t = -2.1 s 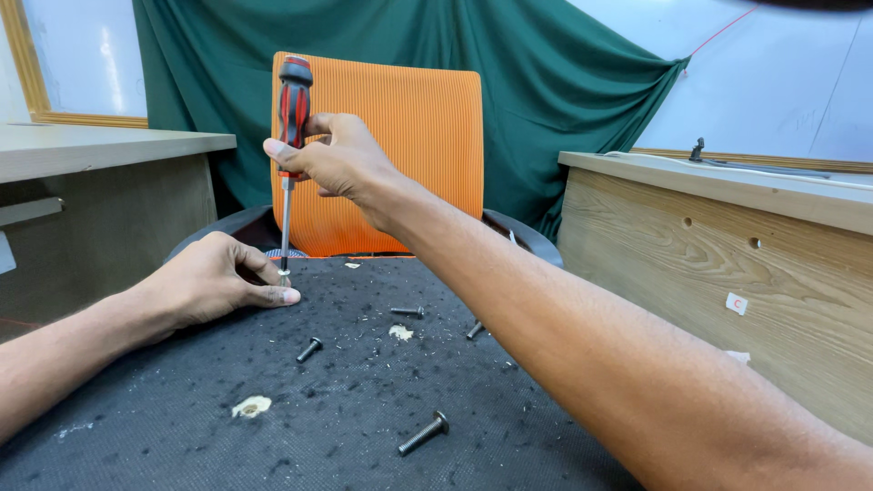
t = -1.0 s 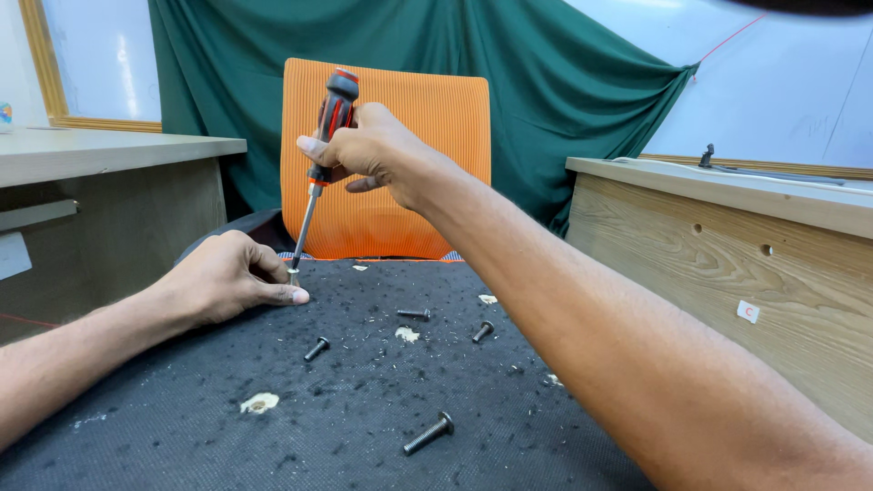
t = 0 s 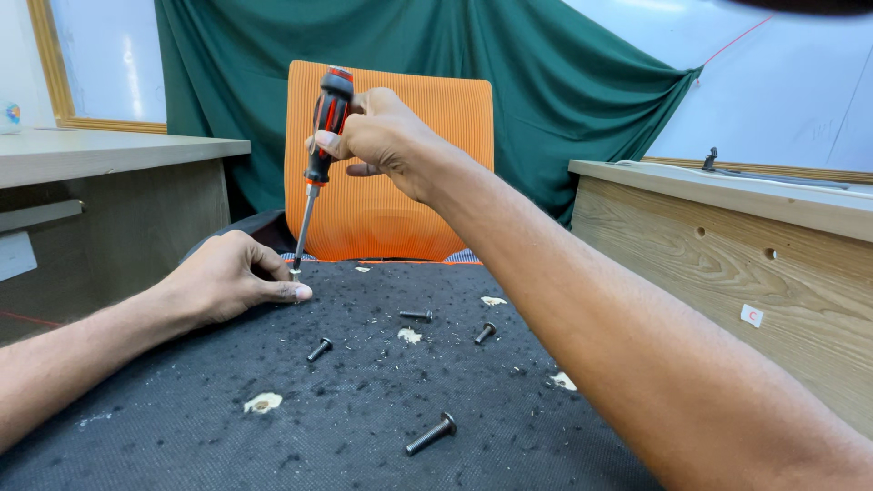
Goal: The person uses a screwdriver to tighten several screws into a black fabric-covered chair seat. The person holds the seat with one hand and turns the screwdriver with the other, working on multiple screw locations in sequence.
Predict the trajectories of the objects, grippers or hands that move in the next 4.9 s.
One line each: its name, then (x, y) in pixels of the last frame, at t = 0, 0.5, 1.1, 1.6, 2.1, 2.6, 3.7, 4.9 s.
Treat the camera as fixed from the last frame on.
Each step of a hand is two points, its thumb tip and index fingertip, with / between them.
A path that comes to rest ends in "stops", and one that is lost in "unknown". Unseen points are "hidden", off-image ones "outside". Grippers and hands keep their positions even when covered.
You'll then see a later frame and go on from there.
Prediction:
right hand: (311, 136)/(317, 134) (326, 136)/(319, 139) (323, 142)/(345, 151) (314, 138)/(343, 141) (299, 149)/(333, 154) (293, 147)/(333, 160) (298, 140)/(318, 156) (314, 140)/(338, 141)

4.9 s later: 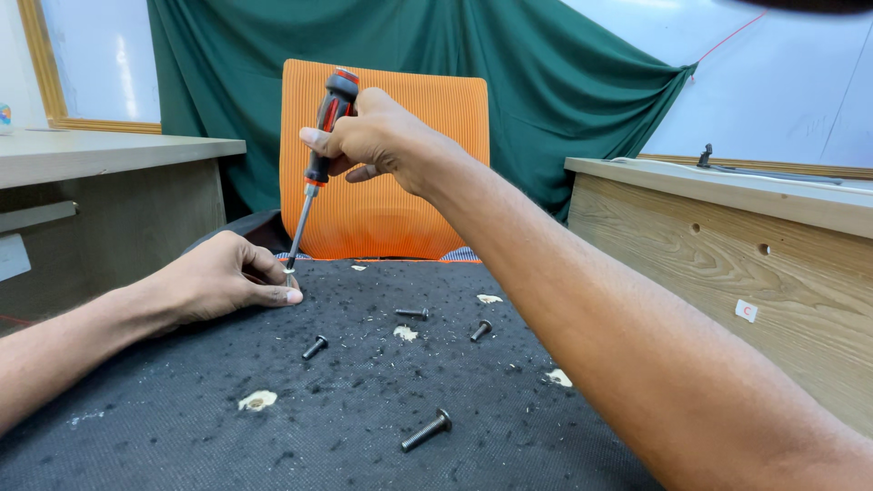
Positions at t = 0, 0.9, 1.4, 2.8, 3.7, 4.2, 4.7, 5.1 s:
red and black screwdriver: (316, 172) (317, 173) (315, 170) (408, 130) (349, 200) (332, 187) (319, 199) (287, 208)
long silver screw: (291, 278) (290, 280) (289, 279) (366, 310) (358, 305) stops
left hand: (301, 300)/(292, 297) (303, 300)/(289, 300) (306, 292)/(290, 300) (364, 315)/(352, 308) (212, 282)/(201, 275) (213, 278)/(201, 273) (211, 266)/(209, 263) (199, 271)/(232, 252)
right hand: (307, 138)/(331, 139) (307, 140)/(333, 147) (302, 139)/(326, 142) (391, 80)/(420, 107) (340, 162)/(361, 175) (317, 177)/(331, 187) (302, 185)/(319, 198) (271, 195)/(286, 202)

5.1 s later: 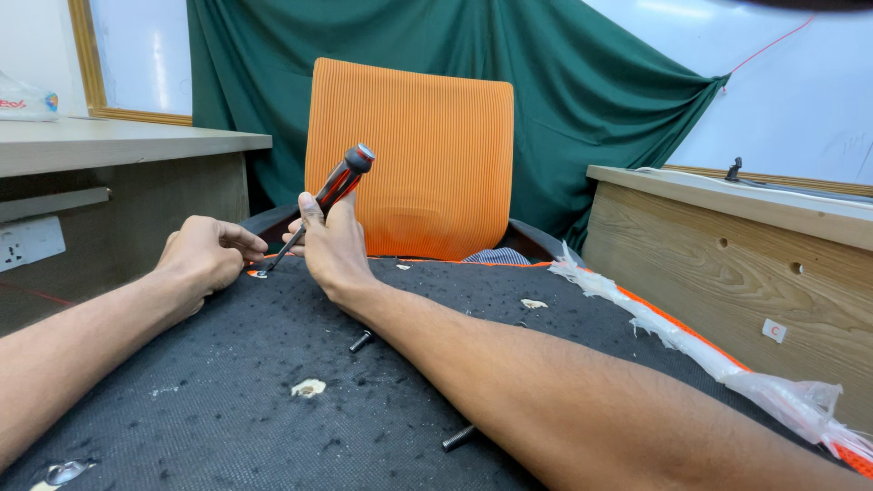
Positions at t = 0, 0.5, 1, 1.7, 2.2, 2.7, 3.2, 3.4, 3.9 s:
red and black screwdriver: (318, 207) (314, 206) (307, 202) (280, 190) (269, 189) (264, 190) (273, 192) (266, 193) (281, 196)
left hand: (231, 265)/(262, 248) (240, 256)/(262, 253) (268, 259)/(273, 244) stops
right hand: (304, 194)/(317, 201) (295, 195)/(305, 203) (284, 190)/(305, 194) (264, 139)/(294, 147) (248, 112)/(282, 122) (243, 128)/(264, 120) (255, 137)/(286, 135) (240, 127)/(242, 113) (267, 139)/(294, 150)

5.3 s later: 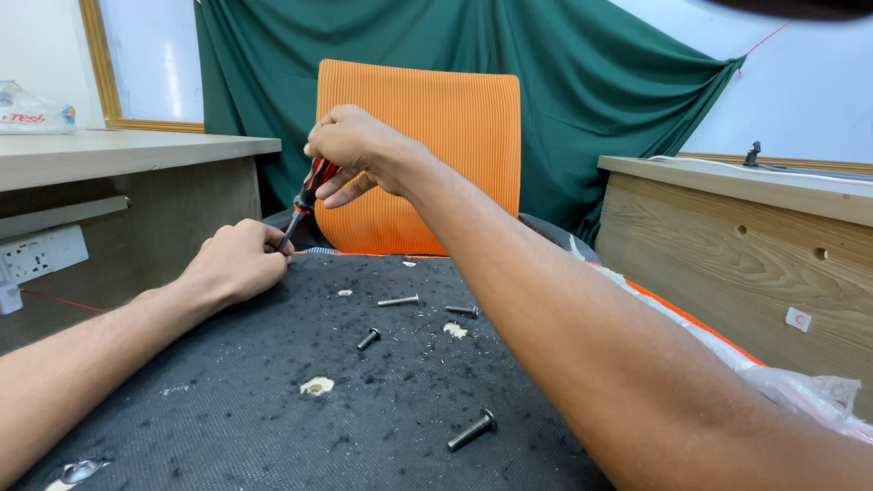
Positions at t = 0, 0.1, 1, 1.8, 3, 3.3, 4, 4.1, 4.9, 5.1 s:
left hand: (275, 261)/(287, 258) (276, 263)/(287, 257) (269, 258)/(284, 259) (264, 264)/(281, 259) (267, 261)/(281, 262) (262, 261)/(281, 257) (260, 263)/(279, 252) (260, 264)/(281, 253) (256, 261)/(278, 253) (253, 260)/(279, 253)
right hand: (303, 142)/(310, 157) (300, 127)/(322, 164) (297, 151)/(318, 169) (290, 149)/(311, 170) (286, 135)/(307, 162) (278, 146)/(302, 155) (303, 148)/(312, 158) (298, 148)/(335, 174) (293, 157)/(314, 166) (286, 157)/(286, 145)

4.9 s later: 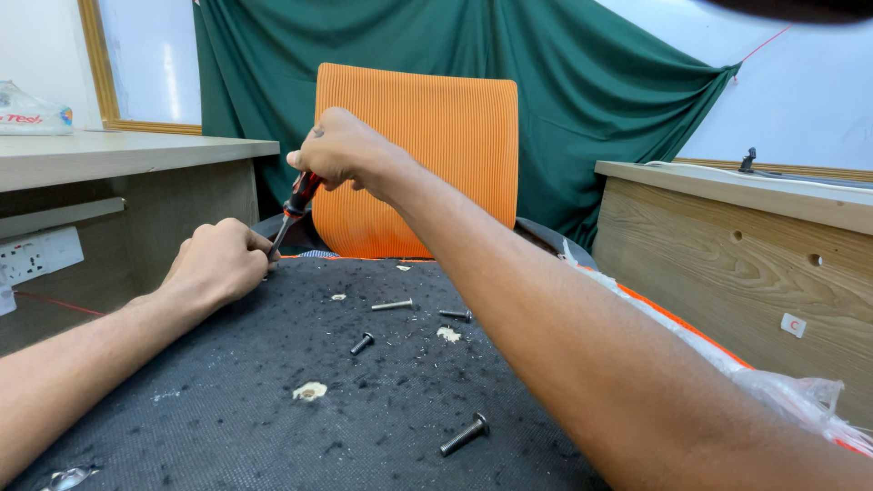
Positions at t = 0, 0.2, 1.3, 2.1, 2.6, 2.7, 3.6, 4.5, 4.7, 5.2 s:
left hand: (253, 262)/(276, 254) (251, 261)/(276, 255) (245, 246)/(261, 250) (227, 232)/(229, 261) (250, 252)/(250, 251) (254, 259)/(267, 247) (249, 259)/(269, 252) (250, 259)/(264, 259) (250, 263)/(264, 260) (250, 261)/(270, 256)
right hand: (291, 159)/(312, 167) (285, 158)/(285, 146) (286, 142)/(322, 177) (273, 138)/(315, 173) (287, 140)/(329, 159) (285, 144)/(321, 158) (309, 151)/(300, 141) (302, 159)/(312, 164) (302, 160)/(317, 171) (304, 156)/(326, 176)

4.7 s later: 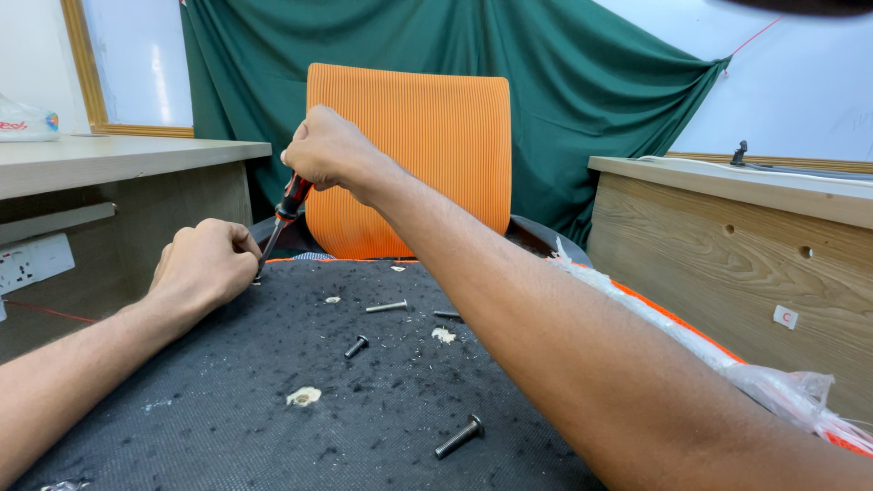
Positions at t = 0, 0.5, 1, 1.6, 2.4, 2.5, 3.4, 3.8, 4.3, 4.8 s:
right hand: (293, 158)/(308, 170) (294, 154)/(318, 175) (273, 146)/(316, 175) (281, 146)/(316, 178) (285, 147)/(318, 174) (294, 152)/(329, 177) (291, 154)/(336, 183) (278, 138)/(312, 174) (284, 151)/(330, 178) (291, 157)/(334, 188)

